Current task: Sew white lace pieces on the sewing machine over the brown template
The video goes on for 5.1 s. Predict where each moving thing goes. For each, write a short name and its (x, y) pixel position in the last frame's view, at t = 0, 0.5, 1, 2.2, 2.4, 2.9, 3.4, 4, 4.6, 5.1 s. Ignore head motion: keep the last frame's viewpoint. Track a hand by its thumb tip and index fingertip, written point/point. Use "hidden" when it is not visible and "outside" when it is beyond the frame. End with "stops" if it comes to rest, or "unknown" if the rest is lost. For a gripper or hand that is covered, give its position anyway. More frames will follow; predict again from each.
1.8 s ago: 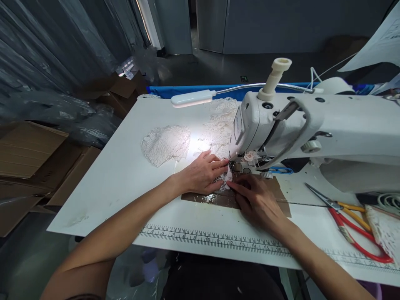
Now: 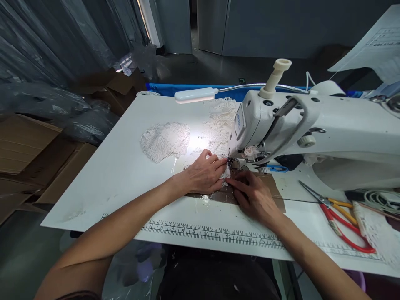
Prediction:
small white lace piece: (224, 173) (225, 173) (225, 173) (222, 159) (223, 159) (222, 157) (223, 158) (223, 160) (219, 160) (216, 158)
blue thread snips: (277, 168) (277, 168) (277, 168) (277, 168) (277, 168) (277, 168) (277, 168) (273, 171) (255, 183) (231, 168)
left hand: (225, 179)/(226, 170) (225, 181)/(227, 169) (226, 181)/(228, 168) (226, 172)/(226, 174) (226, 164)/(225, 167) (226, 177)/(227, 177) (225, 176)/(225, 178) (225, 174)/(227, 175) (228, 171)/(227, 158) (223, 167)/(224, 151)
right hand: (237, 190)/(226, 181) (237, 190)/(226, 181) (237, 188)/(227, 180) (242, 183)/(237, 176) (235, 186)/(228, 175) (236, 189)/(227, 181) (242, 180)/(232, 175) (263, 172)/(254, 163) (249, 182)/(250, 181) (232, 169)/(236, 171)

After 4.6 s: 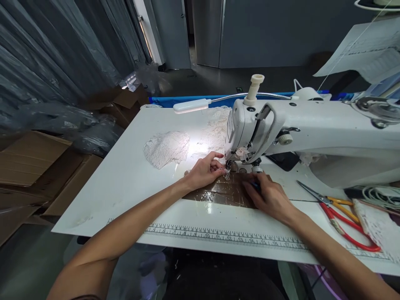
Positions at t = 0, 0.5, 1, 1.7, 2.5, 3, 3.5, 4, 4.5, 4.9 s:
small white lace piece: (217, 163) (214, 162) (215, 162) (220, 176) (225, 172) (222, 172) (223, 168) (223, 165) stops
blue thread snips: (253, 184) (230, 171) (226, 168) (273, 173) (284, 177) stops
left hand: (227, 173)/(224, 161) (222, 170)/(222, 155) (223, 170)/(221, 154) (225, 168)/(224, 168) (223, 183)/(223, 182) (222, 178)/(224, 179) (225, 177)/(226, 178) stops
right hand: (247, 183)/(249, 183) (230, 172)/(234, 173) (227, 168)/(231, 172) (270, 180)/(267, 172) (249, 189)/(241, 185) (234, 191)/(225, 181) (240, 180)/(231, 171) (237, 182)/(228, 172) stops

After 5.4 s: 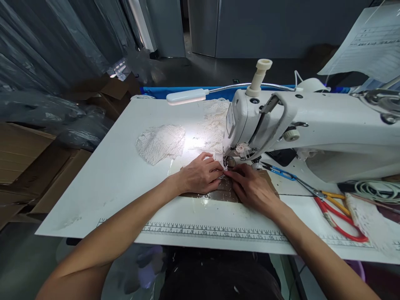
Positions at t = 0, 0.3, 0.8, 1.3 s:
left hand: (221, 179)/(222, 178) (219, 179)/(222, 176) (219, 179)/(221, 172) (221, 180)/(223, 166)
right hand: (234, 182)/(225, 173) (233, 180)/(225, 173) (234, 180)/(225, 169) (244, 163)/(238, 166)

